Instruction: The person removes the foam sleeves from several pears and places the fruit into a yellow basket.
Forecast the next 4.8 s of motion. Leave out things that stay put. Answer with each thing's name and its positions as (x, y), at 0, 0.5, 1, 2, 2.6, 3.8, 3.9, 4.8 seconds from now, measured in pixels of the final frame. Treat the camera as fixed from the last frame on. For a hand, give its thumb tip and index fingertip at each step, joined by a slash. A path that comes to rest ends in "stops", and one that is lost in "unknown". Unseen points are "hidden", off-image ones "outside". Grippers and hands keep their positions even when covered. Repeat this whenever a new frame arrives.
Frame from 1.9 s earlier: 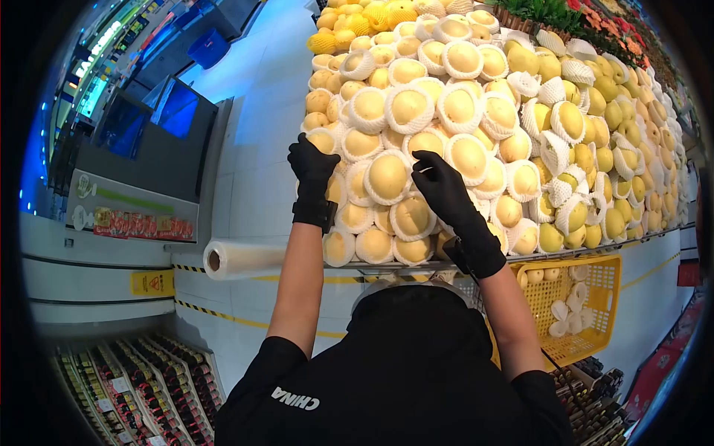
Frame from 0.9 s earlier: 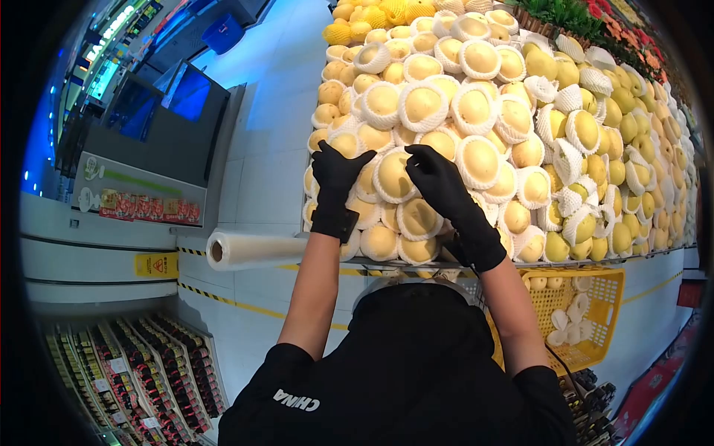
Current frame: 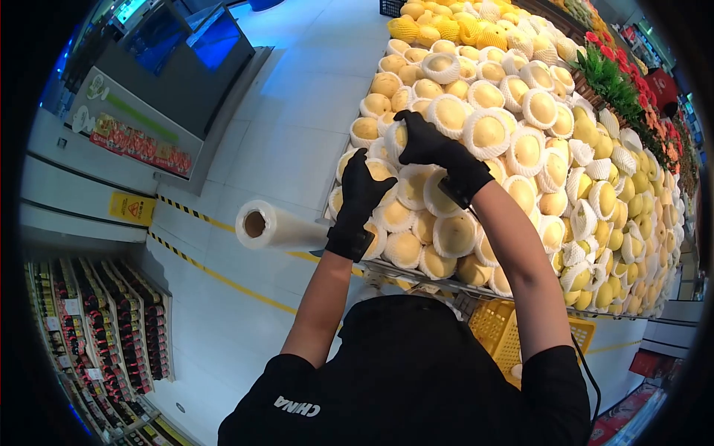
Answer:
yellow pear in white foam sleeve: (399, 137) (387, 149) (395, 142) stops
left hand: (394, 180)/(368, 149) (396, 181)/(372, 148) (404, 163)/(393, 133) (405, 163)/(385, 120) (411, 168)/(387, 126) (397, 173)/(395, 157) (400, 178)/(398, 161) (414, 232)/(417, 231)
right hand: (402, 159)/(398, 118) (398, 169)/(379, 133) (409, 152)/(394, 123) (447, 148)/(430, 132) (464, 159)/(455, 148) (498, 239)/(503, 251) (493, 246)/(497, 256) (511, 294)/(506, 306)

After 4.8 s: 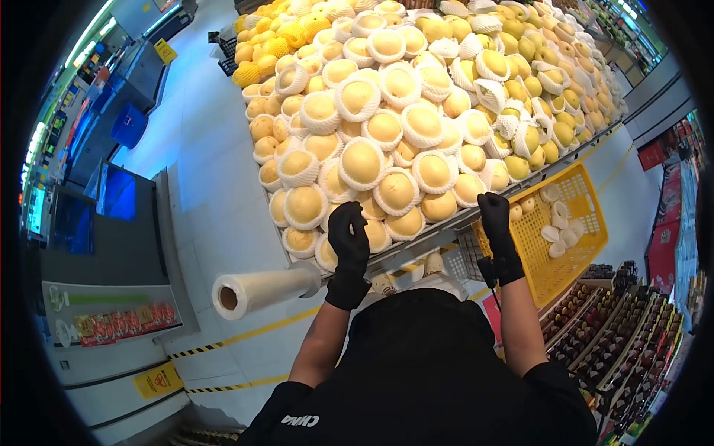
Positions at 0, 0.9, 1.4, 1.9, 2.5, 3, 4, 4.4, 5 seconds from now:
bare pale yellow pear: (528, 204) (528, 204) (528, 204) (528, 204) (527, 200) (535, 207) (579, 229) (581, 223) (568, 215)
left hand: (358, 214)/(359, 212) (504, 216)/(505, 212) (532, 212)/(531, 217) (544, 219)/(546, 217) (537, 220)/(539, 218) (544, 222)/(547, 220) (583, 241)/(585, 216) (578, 238)/(580, 209) (575, 234)/(569, 209)
right hand: (479, 196)/(485, 208) (549, 242)/(548, 245) (550, 243)/(548, 246) (535, 228)/(542, 214) (522, 201)/(534, 198) (533, 204)/(539, 209) (585, 230)/(577, 220) (591, 226)/(579, 216) (568, 217)/(562, 216)

